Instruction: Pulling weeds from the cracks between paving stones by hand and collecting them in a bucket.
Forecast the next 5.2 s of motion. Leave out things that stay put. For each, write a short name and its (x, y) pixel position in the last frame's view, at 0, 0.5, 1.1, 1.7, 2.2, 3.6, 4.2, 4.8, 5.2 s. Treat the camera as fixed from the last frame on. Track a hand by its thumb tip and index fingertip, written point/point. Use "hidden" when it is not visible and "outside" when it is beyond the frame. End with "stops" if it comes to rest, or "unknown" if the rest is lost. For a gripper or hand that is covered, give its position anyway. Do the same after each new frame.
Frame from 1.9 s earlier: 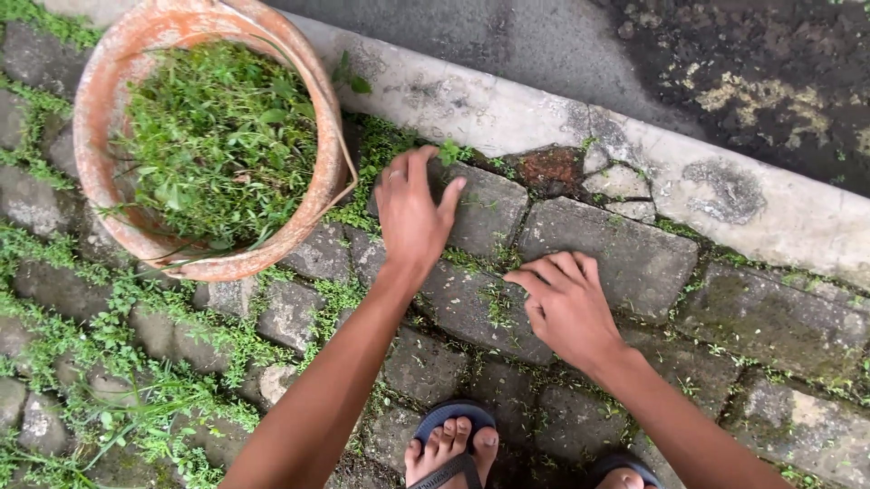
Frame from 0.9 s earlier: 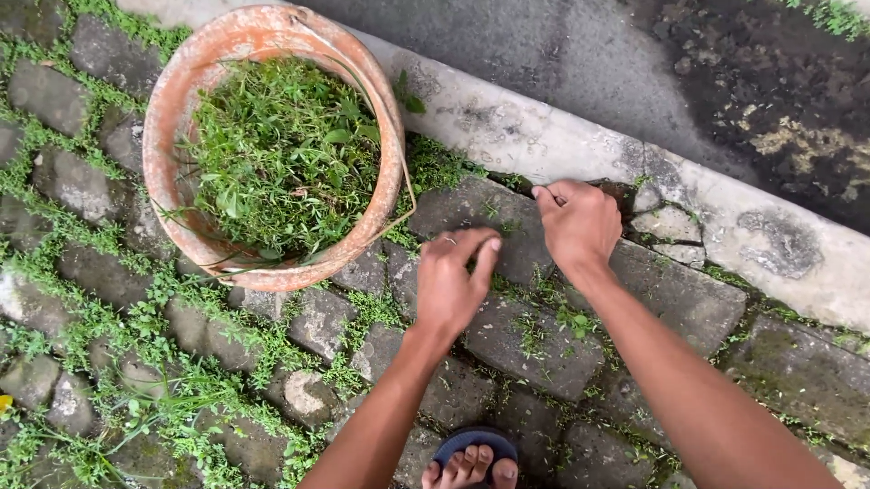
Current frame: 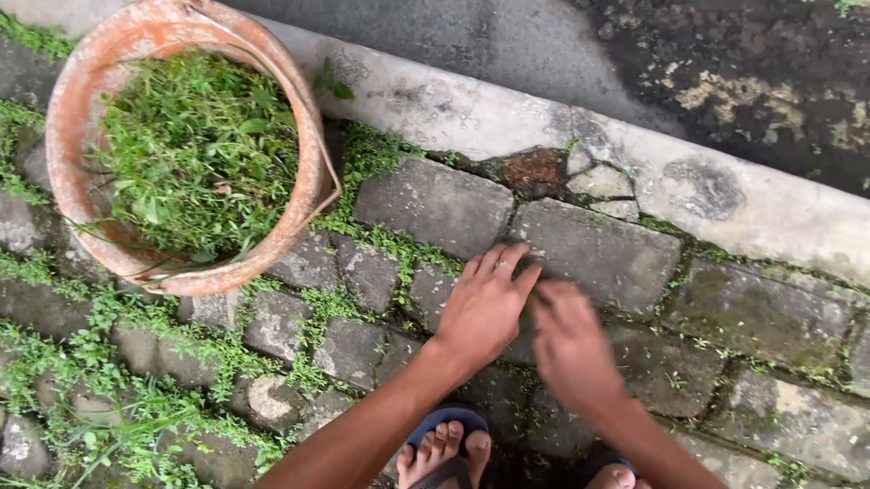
left hand: (501, 313)/(534, 268) (502, 348)/(555, 316) (518, 296)/(520, 300) (490, 284)/(487, 262) (506, 260)/(507, 246) (458, 277)/(459, 281) (382, 258)/(396, 251) (395, 294)/(399, 267) (408, 264)/(402, 265)
right hand: (546, 333)/(533, 305) (654, 294)/(621, 292) (621, 326)/(592, 309) (518, 474)/(502, 439) (556, 303)/(545, 284) (493, 274)/(479, 252) (428, 284)/(413, 257) (459, 287)/(459, 283) (466, 289)/(462, 277)

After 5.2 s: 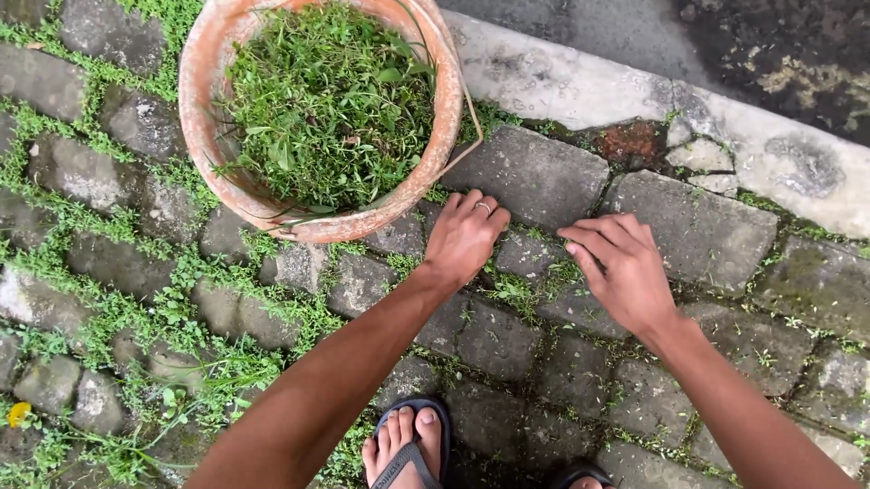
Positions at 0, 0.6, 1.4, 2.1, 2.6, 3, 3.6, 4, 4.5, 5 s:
clump of small green weeds: (514, 292) (514, 292) (514, 292) (514, 292) (514, 292) (514, 292) (514, 292) (514, 292) (514, 292) (564, 303)
left hand: (505, 225)/(499, 225) (482, 251)/(482, 249) (444, 244)/(450, 240) (484, 253)/(490, 232) (480, 278)/(486, 253) (480, 261)/(482, 263) (551, 245)/(530, 224) (552, 244)/(559, 246) (534, 306)/(531, 247) (568, 319)/(597, 282)
right hand: (570, 249)/(564, 237) (531, 235)/(494, 198) (519, 219)/(524, 223) (523, 239)/(511, 227) (515, 220)/(525, 217) (569, 252)/(566, 230) (571, 307)/(556, 285) (575, 255)/(586, 229) (568, 247)/(572, 248) (651, 321)/(638, 296)

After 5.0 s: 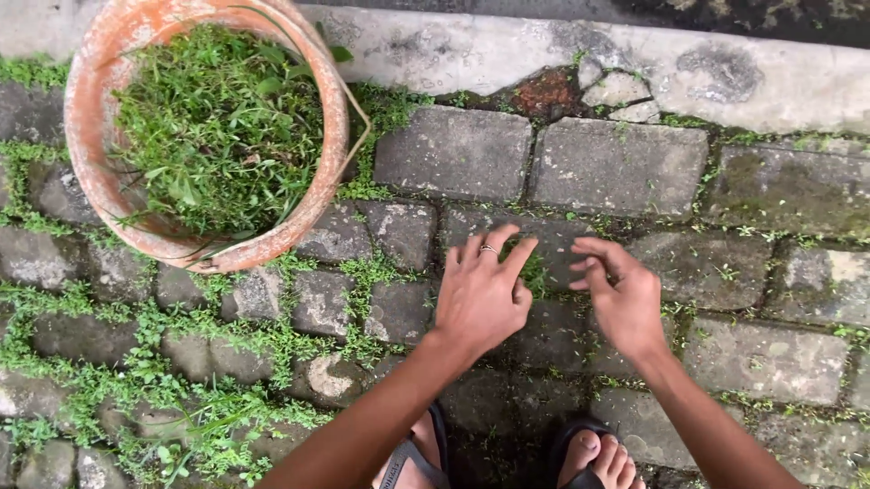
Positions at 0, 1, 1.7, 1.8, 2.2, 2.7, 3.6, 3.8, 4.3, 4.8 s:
clump of small green weeds: (525, 269) (290, 162) hidden hidden hidden hidden hidden hidden hidden hidden
left hand: (513, 285)/(532, 242) (178, 181)/(235, 209) (479, 307)/(495, 300) (470, 305)/(482, 302) (470, 295)/(477, 301) (343, 266)/(370, 255) (437, 333)/(436, 299) (428, 303)/(426, 298) (222, 210)/(240, 210) (219, 275)/(221, 255)
right hand: (595, 266)/(577, 245) (285, 187)/(245, 191) (515, 305)/(501, 269) (512, 290)/(506, 275) (533, 301)/(523, 282) (438, 238)/(435, 234) (453, 289)/(432, 277) (443, 337)/(443, 293) (398, 293)/(406, 293) (215, 189)/(174, 188)

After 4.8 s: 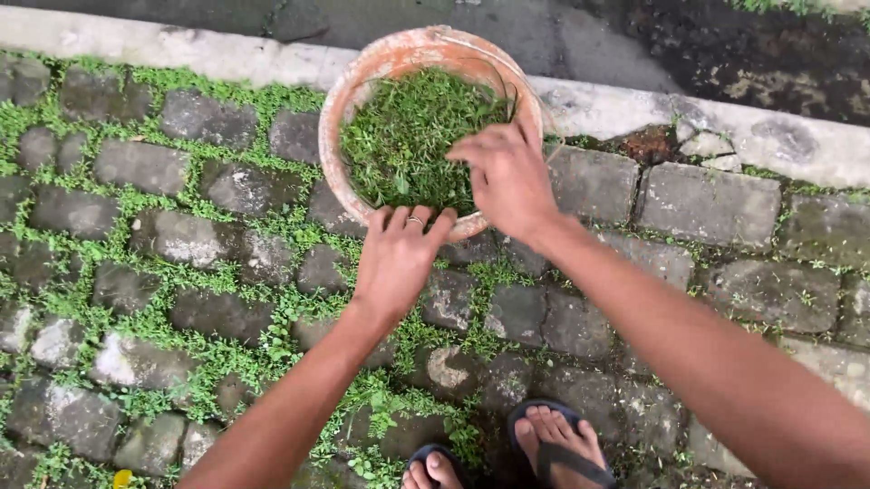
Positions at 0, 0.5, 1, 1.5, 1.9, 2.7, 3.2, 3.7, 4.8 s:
orange plastic bucket with weeds: (431, 136) (400, 128) (201, 61) (210, 103) stops
tuft of small green weeds: hidden hidden hidden (497, 144) (497, 144) (497, 144) (497, 144) (497, 144) (475, 173)
left hand: (443, 238)/(448, 222) (407, 203)/(398, 200) (233, 124)/(226, 127) (328, 106)/(335, 94) (467, 158)/(492, 148) (472, 168)/(484, 160) (467, 151)/(471, 139) (492, 168)/(493, 167) (469, 214)/(471, 211)
right hand: (475, 167)/(447, 163) (485, 207)/(445, 188) (414, 179)/(394, 171) (464, 208)/(449, 191) (491, 242)/(485, 229) (509, 155)/(514, 129) (520, 146)/(515, 134) (531, 168)/(532, 146) (494, 179)/(498, 152)

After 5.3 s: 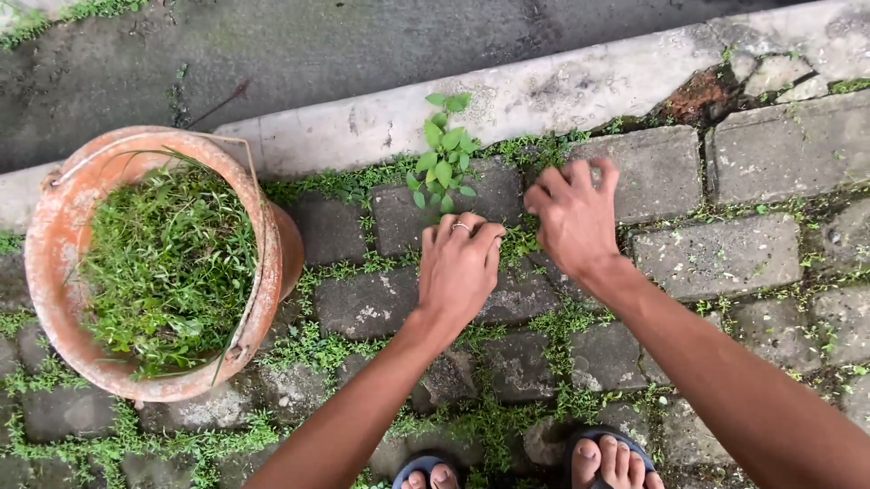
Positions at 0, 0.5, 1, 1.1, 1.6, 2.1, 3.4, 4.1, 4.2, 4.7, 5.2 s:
left hand: (493, 243)/(499, 237) (535, 224)/(531, 220) (507, 246)/(503, 235) (492, 237)/(495, 229) (569, 138)/(577, 146) (529, 171)/(541, 174) (518, 169)/(507, 168) (510, 150)/(512, 129) (507, 151)/(514, 137) (497, 140)/(513, 145) (518, 146)/(528, 134)
right hand: (536, 202)/(540, 208) (595, 255)/(572, 240) (534, 159)/(551, 158) (536, 151)/(551, 156) (556, 238)/(555, 228) (555, 174)/(571, 134) (543, 146)/(576, 141) (524, 208)/(530, 205) (525, 232)/(525, 222) (547, 153)/(571, 140) (561, 163)/(565, 164)

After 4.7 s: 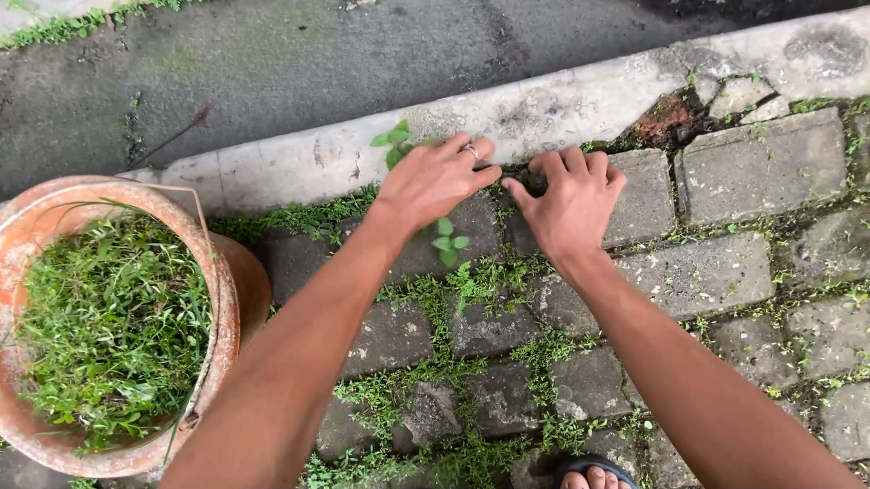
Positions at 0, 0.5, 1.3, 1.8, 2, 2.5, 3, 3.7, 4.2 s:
tuft of small green weeds: (483, 284) (483, 284) (483, 284) (483, 284) (483, 284) (483, 284) (483, 284) (538, 332) (507, 321)
left hand: (462, 173)/(479, 177) (484, 178)/(494, 165) (497, 189)/(485, 186) (529, 246)/(516, 243) (498, 193)/(482, 178) (503, 212)/(500, 207) (470, 279)/(475, 275) (531, 293)/(546, 279) (504, 279)/(527, 272)
right hand: (515, 182)/(537, 170) (529, 193)/(533, 194) (526, 204)/(530, 203) (524, 183)/(536, 167) (525, 166)/(533, 165) (546, 209)/(532, 204) (508, 215)/(510, 217) (572, 348)/(543, 341) (515, 328)/(507, 300)

